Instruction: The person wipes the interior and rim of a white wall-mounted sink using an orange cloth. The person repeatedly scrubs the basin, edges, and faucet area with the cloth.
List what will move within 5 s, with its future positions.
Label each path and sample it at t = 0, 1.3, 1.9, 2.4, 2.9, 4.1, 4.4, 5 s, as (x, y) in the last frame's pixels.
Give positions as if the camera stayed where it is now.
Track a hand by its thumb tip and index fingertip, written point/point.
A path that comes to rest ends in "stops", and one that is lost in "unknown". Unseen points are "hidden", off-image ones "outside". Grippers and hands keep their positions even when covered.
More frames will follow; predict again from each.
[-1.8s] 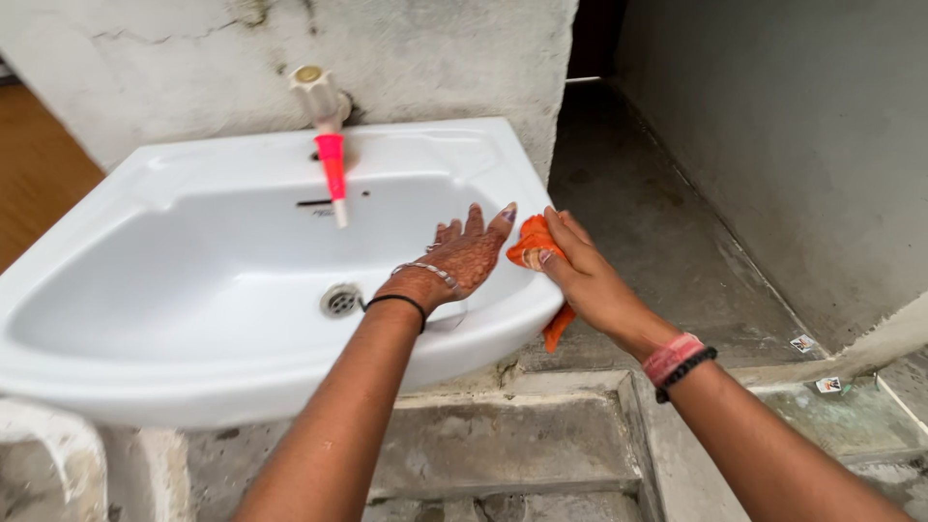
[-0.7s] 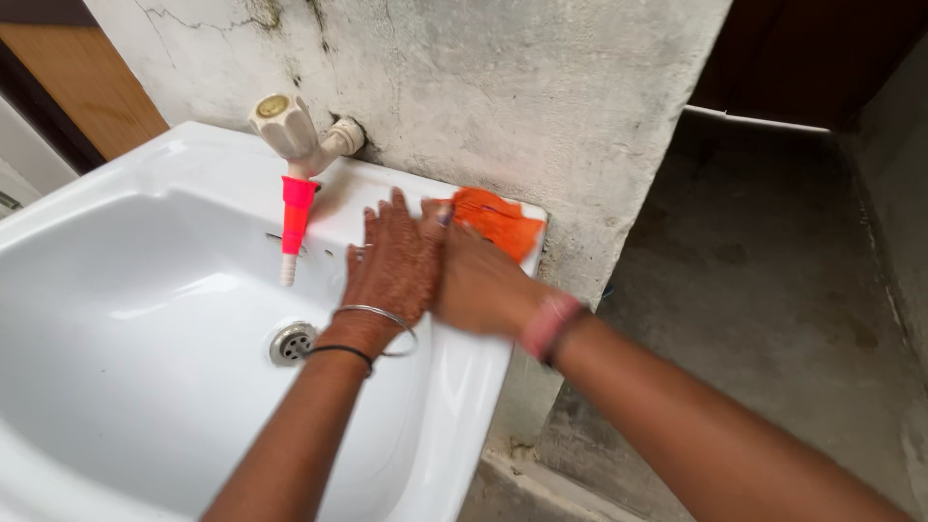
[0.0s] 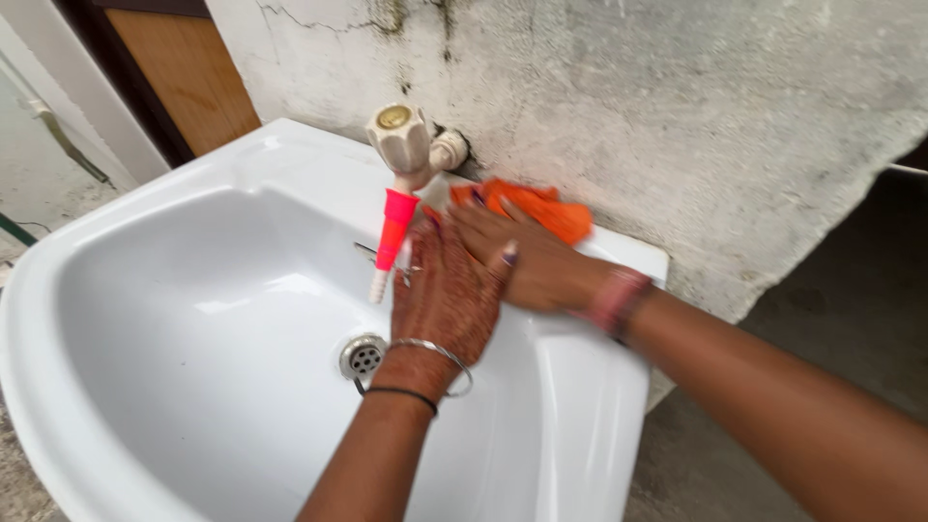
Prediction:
orange cloth: (525, 210) (556, 230) (534, 226) (505, 201) (524, 191) (547, 197) stops
left hand: (508, 252)/(439, 215) (529, 267)/(457, 229) (521, 271)/(431, 228) (524, 268)/(439, 239) (557, 240)/(467, 200) (559, 231)/(475, 208) (560, 243)/(470, 221) (569, 236)/(477, 222)
right hand: (459, 264)/(447, 214) (501, 294)/(476, 238) (478, 287)/(455, 226) (458, 247)/(443, 195) (503, 275)/(469, 187) (510, 247)/(489, 189) (505, 254)/(483, 198) (512, 248)/(488, 193)

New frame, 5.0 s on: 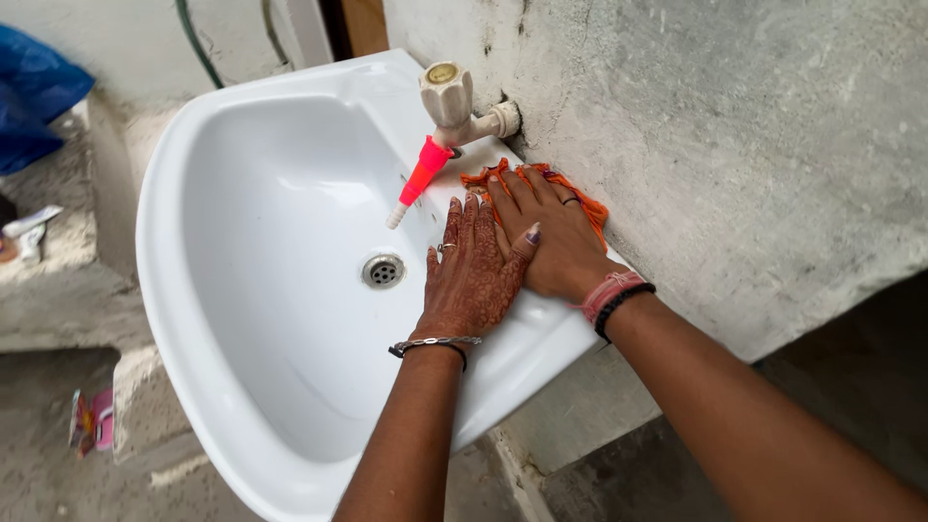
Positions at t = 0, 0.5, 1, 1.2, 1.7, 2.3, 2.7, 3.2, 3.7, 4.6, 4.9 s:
orange cloth: (544, 196) (533, 213) (533, 337) (456, 391) (387, 439) (186, 397) (195, 403) (227, 384) (365, 331) (321, 356) (339, 328)
left hand: (535, 233)/(479, 195) (525, 257)/(462, 217) (375, 370)/(312, 330) (320, 372)/(263, 340) (228, 428)/(160, 406) (159, 508)/(215, 439) (168, 481)/(224, 437) (220, 414)/(191, 414) (288, 387)/(209, 341) (287, 381)/(224, 322) (294, 381)/(222, 325)
right hand: (498, 227)/(501, 174) (484, 259)/(491, 197) (446, 387)/(460, 319) (394, 459)/(383, 388) (414, 499)/(343, 460) (202, 449)/(177, 363) (211, 444)/(191, 369) (264, 373)/(245, 332) (355, 391)/(348, 368) (327, 399)/(321, 359) (333, 382)/(342, 341)

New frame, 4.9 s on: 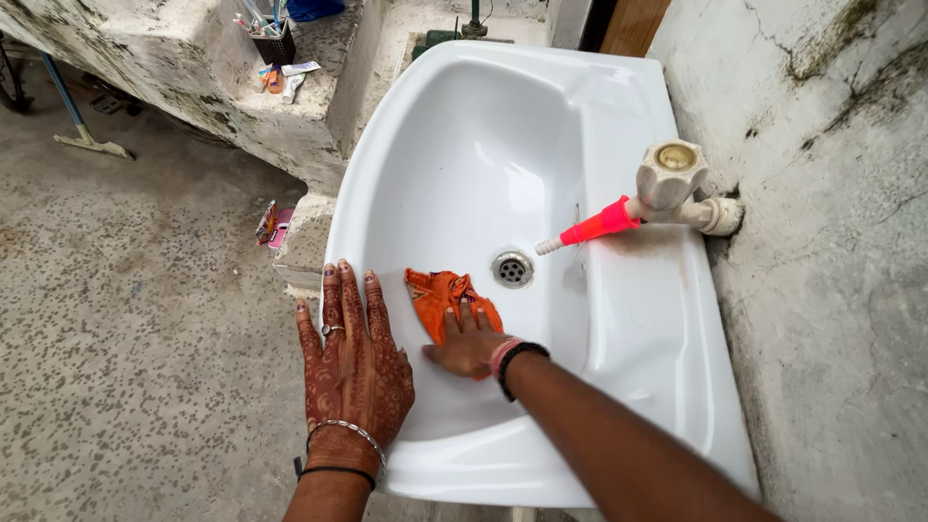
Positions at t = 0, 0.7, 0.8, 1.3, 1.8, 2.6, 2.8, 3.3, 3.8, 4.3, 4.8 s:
orange cloth: (451, 303) (449, 341) (449, 348) (448, 360) (489, 459) (572, 440) (565, 444) (625, 457) (679, 356) (685, 397) (690, 355)
left hand: (395, 350)/(366, 273) (420, 342)/(406, 267) (417, 334)/(403, 261) (409, 341)/(353, 290) (394, 356)/(353, 315) (436, 401)/(393, 335) (438, 394)/(393, 331) (435, 397)/(391, 335) (526, 452)/(473, 379) (522, 429)/(474, 365) (523, 423)/(476, 361)
right hand: (423, 350)/(447, 312) (425, 378)/(421, 329) (427, 397)/(414, 350) (456, 386)/(463, 363) (427, 479)/(440, 448) (523, 463)/(525, 410) (510, 465)/(523, 403) (599, 468)/(590, 407) (594, 394)/(649, 338) (601, 467)/(658, 411) (673, 404)/(679, 391)

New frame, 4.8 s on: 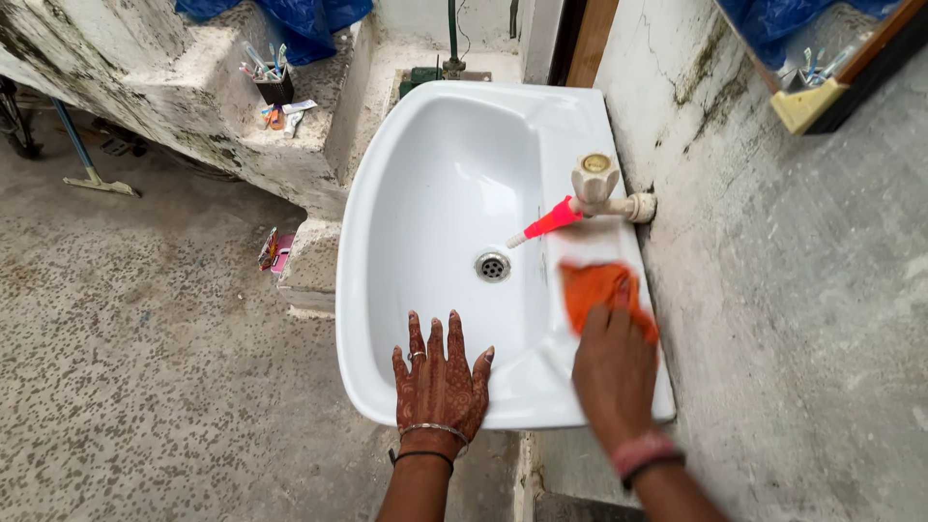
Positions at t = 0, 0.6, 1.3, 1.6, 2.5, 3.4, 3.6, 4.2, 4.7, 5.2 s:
orange cloth: (603, 296) (555, 301) (563, 268) (582, 235) (527, 319) (421, 283) (426, 297) (457, 335) (453, 357) (376, 306)
left hand: (486, 355)/(450, 316) (471, 335)/(436, 297) (471, 334)/(434, 297) (469, 338)/(432, 299) (470, 338)/(430, 300) (402, 321)/(356, 268) (398, 317)/(357, 264) (387, 315)/(356, 264) (384, 308)/(353, 262) (340, 298)/(309, 270)
right hand: (595, 332)/(598, 322) (550, 341)/(572, 293) (534, 304)/(572, 260) (544, 255)/(589, 219) (532, 333)/(525, 300) (395, 313)/(406, 279) (402, 319)/(415, 291) (450, 332)/(438, 319) (446, 368)/(447, 358) (366, 312)/(365, 282)

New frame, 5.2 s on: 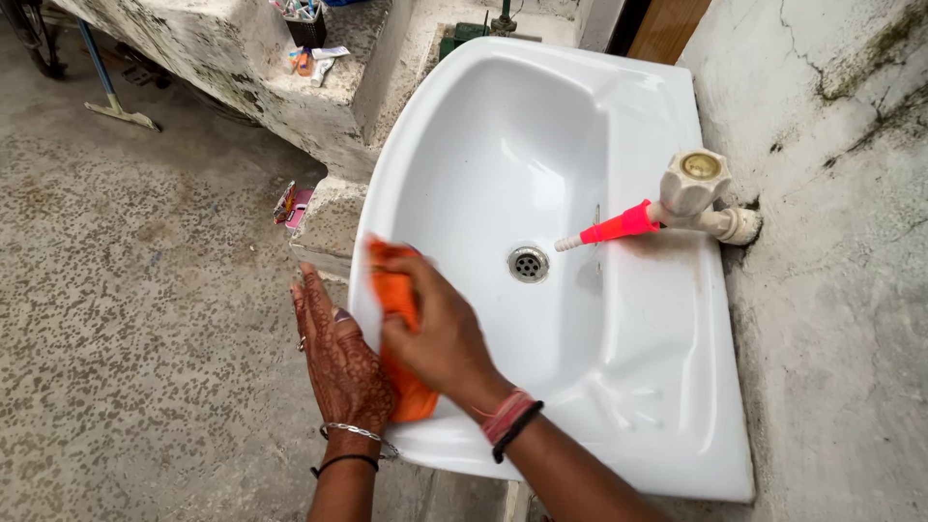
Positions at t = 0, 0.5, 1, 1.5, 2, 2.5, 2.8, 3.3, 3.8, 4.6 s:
orange cloth: (400, 322) (384, 168) (370, 242) (395, 156) (374, 173) (400, 123) (359, 229) (378, 172) (398, 423) (468, 402)
left hand: (358, 311)/(325, 268) (362, 312)/(321, 271) (377, 292)/(349, 268) (411, 290)/(349, 247) (383, 278)/(334, 252) (379, 284)/(335, 250) (368, 274)/(328, 255) (369, 277)/(322, 251) (225, 380)/(283, 359) (398, 364)/(363, 318)
right hand: (388, 328)/(391, 289) (340, 193)/(369, 143) (356, 309)/(344, 238) (368, 177)/(372, 149) (364, 193)/(359, 161) (375, 133)/(375, 117) (342, 263)/(331, 234) (358, 182)/(380, 132) (334, 427)/(337, 361) (452, 427)/(468, 378)

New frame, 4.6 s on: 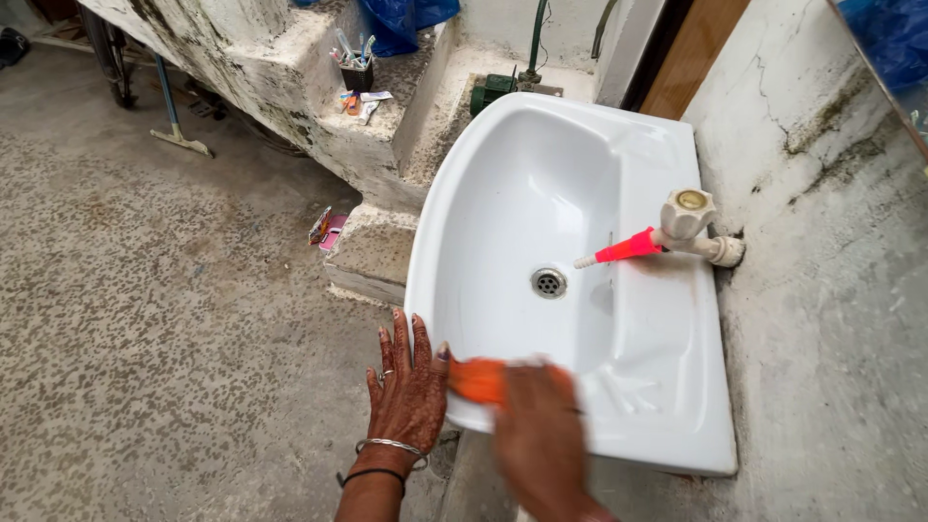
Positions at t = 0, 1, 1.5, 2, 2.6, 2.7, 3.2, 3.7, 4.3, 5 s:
orange cloth: (505, 383) (645, 343) (639, 302) (638, 286) (512, 308) (515, 302) (480, 321) (490, 247) (489, 193) (497, 198)
left hand: (444, 354)/(414, 317) (455, 347)/(409, 307) (449, 341)/(407, 293) (445, 336)/(408, 283) (443, 304)/(407, 254) (442, 300)/(409, 249) (445, 294)/(417, 241) (449, 262)/(424, 210) (463, 224)/(438, 176) (464, 208)/(443, 162)
right hand: (491, 403)/(504, 364) (592, 359)/(650, 322) (615, 320)/(642, 280) (596, 286)/(634, 249) (477, 324)/(500, 313) (483, 333)/(508, 308) (479, 342)/(484, 324) (479, 276)/(496, 253) (473, 216)/(485, 200) (478, 220)/(493, 202)

